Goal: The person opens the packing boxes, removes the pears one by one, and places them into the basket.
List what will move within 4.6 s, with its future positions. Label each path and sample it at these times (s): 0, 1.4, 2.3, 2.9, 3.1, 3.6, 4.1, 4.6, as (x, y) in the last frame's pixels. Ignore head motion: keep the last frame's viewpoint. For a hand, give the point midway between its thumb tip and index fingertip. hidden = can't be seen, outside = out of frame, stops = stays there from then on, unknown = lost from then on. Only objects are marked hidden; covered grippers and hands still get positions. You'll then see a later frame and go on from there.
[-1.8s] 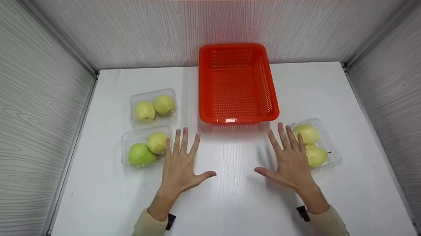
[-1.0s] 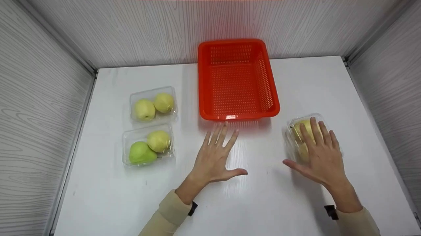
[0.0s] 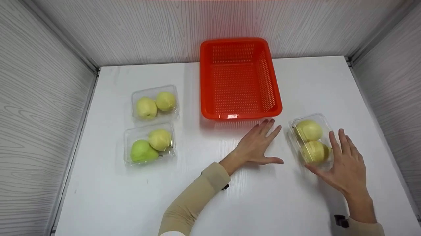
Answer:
clear plastic clamshell box: (313, 141) (313, 141) (307, 142) (300, 143) (297, 144) (289, 146) (282, 148) (275, 148)
yellow pear: (314, 152) (315, 152) (312, 153) (307, 153) (304, 153) (297, 155) (291, 155) (284, 155)
yellow pear: (309, 131) (308, 131) (299, 132) (292, 134) (287, 136) (279, 139) (272, 140) (264, 142)
left hand: (278, 141) (290, 134) unknown
right hand: (314, 146) (318, 151) (316, 150) (313, 151) (310, 152) (303, 152) (297, 152) (290, 151)

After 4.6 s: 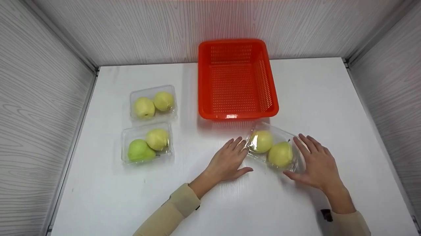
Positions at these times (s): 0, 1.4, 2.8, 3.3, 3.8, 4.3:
clear plastic clamshell box: (272, 148) (244, 152) (233, 153) stops
yellow pear: (280, 155) (254, 157) (244, 157) stops
yellow pear: (261, 142) (233, 149) (221, 153) stops
left hand: (247, 155) (221, 167) (209, 170) (201, 155) (195, 148) (199, 150)
right hand: (286, 152) (259, 152) (247, 150) (244, 150) (233, 158) (219, 165)

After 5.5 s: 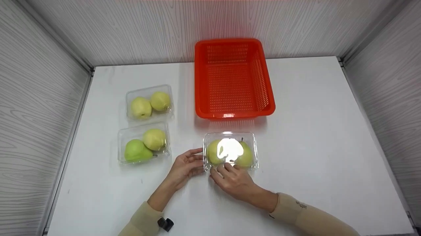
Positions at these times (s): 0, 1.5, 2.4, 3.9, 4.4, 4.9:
yellow pear: (242, 155) (243, 154) (242, 151) (238, 150) stops
right hand: (210, 168) (209, 168) (208, 165) (226, 162) (236, 160) (244, 159)

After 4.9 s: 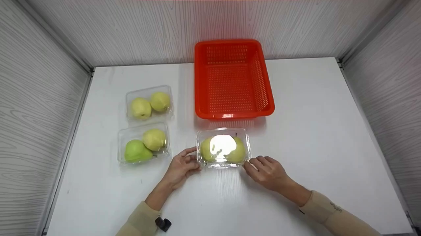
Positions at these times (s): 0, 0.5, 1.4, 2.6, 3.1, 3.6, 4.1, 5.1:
left hand: (198, 153) (195, 152) (206, 167) (234, 164) (235, 163) (234, 163) (233, 163) (228, 162)
right hand: (244, 159) (245, 159) (244, 159) (245, 159) (244, 159) (243, 158) (242, 158) (246, 147)

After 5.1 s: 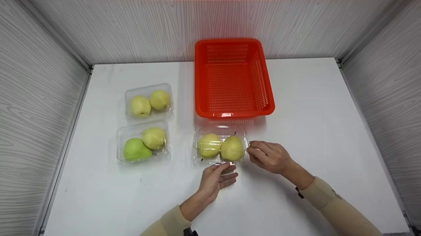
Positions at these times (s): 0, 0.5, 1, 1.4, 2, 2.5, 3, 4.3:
yellow pear: (232, 148) (231, 149) (231, 149) (231, 149) (231, 149) (232, 151) (233, 155) (233, 159)
yellow pear: (209, 145) (208, 145) (209, 145) (209, 145) (209, 145) (209, 148) (209, 153) (210, 158)
left hand: (228, 161) (208, 160) (188, 154) (188, 147) (193, 146) (194, 150) (195, 156) (195, 161)
right hand: (246, 146) (246, 143) (246, 136) (246, 131) (246, 123) (246, 119) (245, 115) (244, 106)

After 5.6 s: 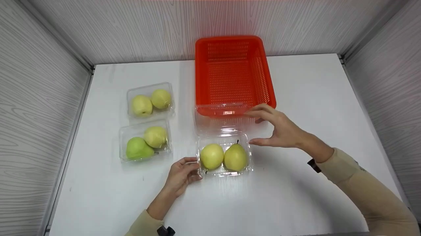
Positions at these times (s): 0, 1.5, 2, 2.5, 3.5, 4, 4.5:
yellow pear: (236, 158) (235, 158) (234, 159) (234, 160) (235, 158) (237, 150) (240, 135)
right hand: (244, 126) (233, 150) (232, 155) (229, 160) (232, 158) (234, 150) (236, 133)

